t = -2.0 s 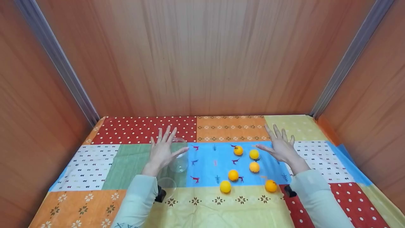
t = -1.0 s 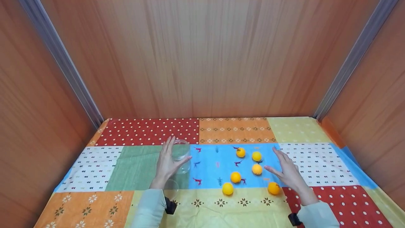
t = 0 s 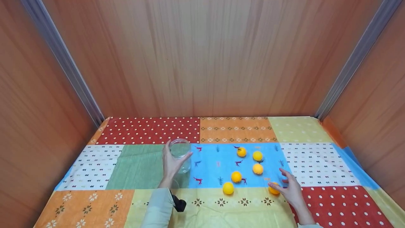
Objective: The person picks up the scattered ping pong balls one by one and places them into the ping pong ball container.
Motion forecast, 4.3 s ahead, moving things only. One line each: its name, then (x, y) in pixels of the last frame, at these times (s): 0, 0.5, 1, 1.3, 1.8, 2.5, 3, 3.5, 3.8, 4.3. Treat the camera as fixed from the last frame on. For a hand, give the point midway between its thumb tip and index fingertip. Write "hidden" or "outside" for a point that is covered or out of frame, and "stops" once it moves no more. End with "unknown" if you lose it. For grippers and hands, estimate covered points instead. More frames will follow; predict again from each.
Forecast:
orange ping pong ball: (274, 188) (274, 188) (274, 187) (272, 187) (264, 183) (249, 173) (237, 166) (225, 158) (218, 154) (207, 150)
right hand: (272, 175) (270, 182) (268, 185) (265, 185) (258, 180) (243, 172) (231, 165) (219, 158) (213, 154) (201, 149)

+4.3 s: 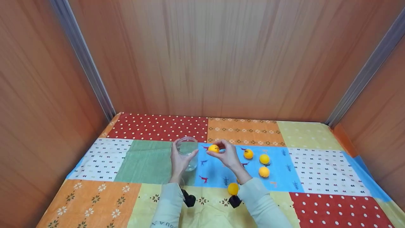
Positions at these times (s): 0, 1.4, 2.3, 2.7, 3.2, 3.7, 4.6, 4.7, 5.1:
orange ping pong ball: (214, 149) (192, 138) hidden hidden hidden hidden hidden hidden hidden
right hand: (208, 148) (186, 138) (192, 136) (201, 138) (211, 145) (220, 155) (234, 168) (235, 169) (237, 174)

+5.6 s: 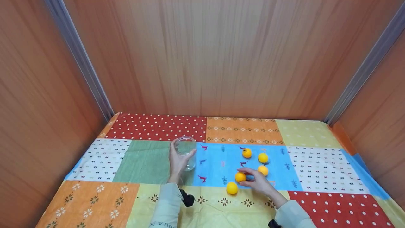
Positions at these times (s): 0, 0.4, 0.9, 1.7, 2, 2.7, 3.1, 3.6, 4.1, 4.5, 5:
orange ping pong ball: (240, 177) (240, 177) (239, 176) (235, 170) (231, 168) (221, 161) (214, 158) (206, 151) (200, 146) (194, 142) (190, 140)
right hand: (236, 177) (235, 177) (234, 176) (230, 170) (226, 167) (216, 161) (210, 157) (201, 151) (195, 145) (190, 142) (185, 139)

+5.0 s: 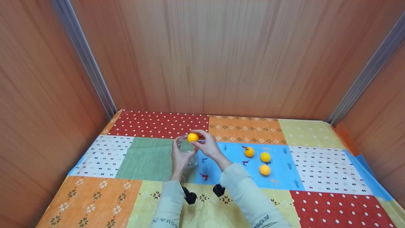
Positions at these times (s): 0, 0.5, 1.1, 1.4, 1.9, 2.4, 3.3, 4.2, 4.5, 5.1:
orange ping pong ball: (193, 137) (190, 146) (194, 158) stops
right hand: (188, 137) (190, 137) (198, 140) (202, 145) (212, 153) (222, 160) (229, 175) (227, 184) (227, 186) (227, 187)

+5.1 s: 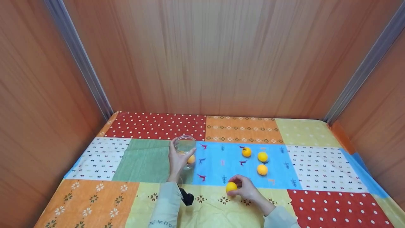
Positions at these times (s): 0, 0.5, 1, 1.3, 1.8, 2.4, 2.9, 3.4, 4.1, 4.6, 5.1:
yellow-orange ping pong ball: (232, 187) (229, 184) (226, 178) (224, 173) (217, 166) (208, 154) (202, 148) (195, 142) (190, 136) (187, 149) (187, 149)
right hand: (225, 188) (223, 184) (221, 179) (218, 174) (212, 166) (202, 154) (197, 146) (191, 141) (186, 136) (187, 134) (196, 133)

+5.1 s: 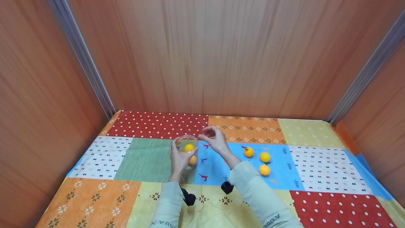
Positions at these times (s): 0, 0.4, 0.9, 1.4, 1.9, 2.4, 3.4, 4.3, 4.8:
right hand: (198, 133) (207, 135) (221, 140) (234, 148) (245, 158) (256, 165) (259, 168) (259, 168) (256, 166)

